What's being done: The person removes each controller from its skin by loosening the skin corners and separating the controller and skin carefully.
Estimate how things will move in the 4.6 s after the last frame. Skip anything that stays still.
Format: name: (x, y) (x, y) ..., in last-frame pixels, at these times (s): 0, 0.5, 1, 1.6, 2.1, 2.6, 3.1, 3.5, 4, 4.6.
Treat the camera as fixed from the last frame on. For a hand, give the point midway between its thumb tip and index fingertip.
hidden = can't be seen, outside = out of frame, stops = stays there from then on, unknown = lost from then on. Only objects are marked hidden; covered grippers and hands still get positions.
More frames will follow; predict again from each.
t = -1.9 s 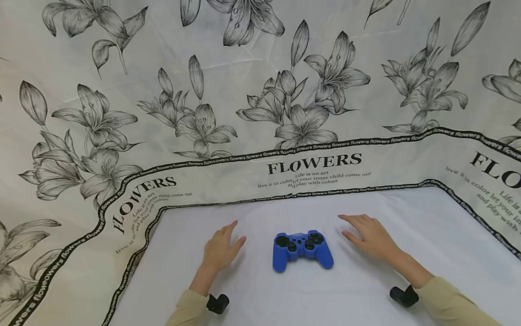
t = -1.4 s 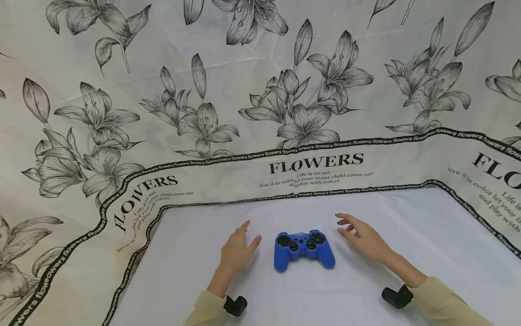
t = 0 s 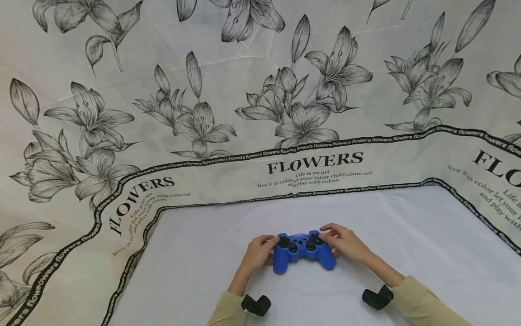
black game controller: (302, 245) (301, 245) (301, 244) (301, 237) (300, 231) (303, 227) stops
blue silicone controller skin: (304, 251) (303, 251) (303, 249) (302, 241) (300, 234) (304, 231) stops
left hand: (285, 236) (287, 239) (287, 237) (287, 229) (285, 225) stops
right hand: (326, 232) (327, 236) (327, 236) (327, 229) (326, 223) (330, 220) stops

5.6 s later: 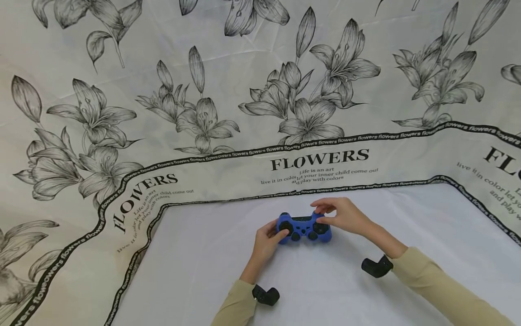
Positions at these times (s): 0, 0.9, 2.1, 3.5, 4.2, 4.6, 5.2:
right hand: (321, 213) (315, 220) (317, 224) (317, 225) (315, 223) (319, 225) (323, 224)

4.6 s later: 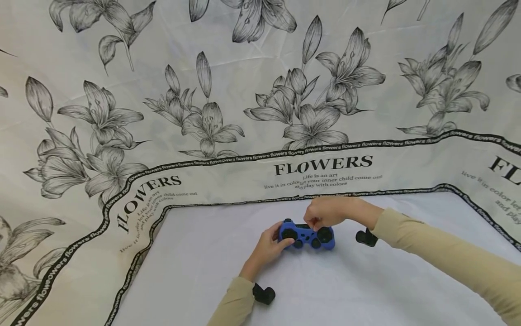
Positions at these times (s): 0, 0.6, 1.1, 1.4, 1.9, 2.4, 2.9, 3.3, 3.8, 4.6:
right hand: (322, 230) (326, 229) (329, 227) (329, 227) (330, 225) (332, 225) (336, 226) (341, 228) (341, 232) (340, 235)

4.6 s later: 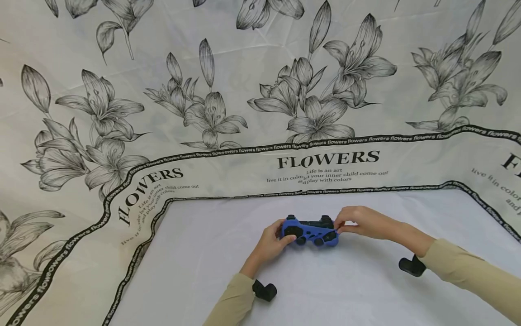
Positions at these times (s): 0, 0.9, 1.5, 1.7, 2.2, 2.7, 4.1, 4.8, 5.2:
right hand: (344, 233) (343, 232) (343, 229) (345, 231) (349, 235) (348, 237) (344, 236) (342, 228) (336, 220)

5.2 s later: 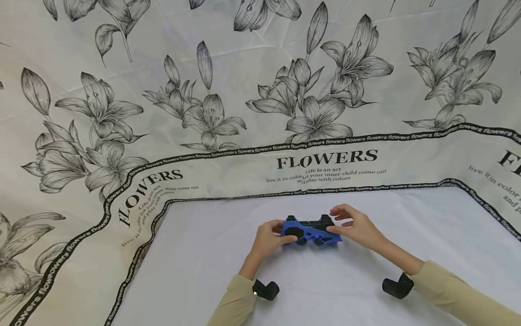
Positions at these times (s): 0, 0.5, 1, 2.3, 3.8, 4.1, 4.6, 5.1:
left hand: (300, 229) (299, 227) (297, 226) (310, 212) (312, 226) (310, 228) (311, 226) (311, 230)

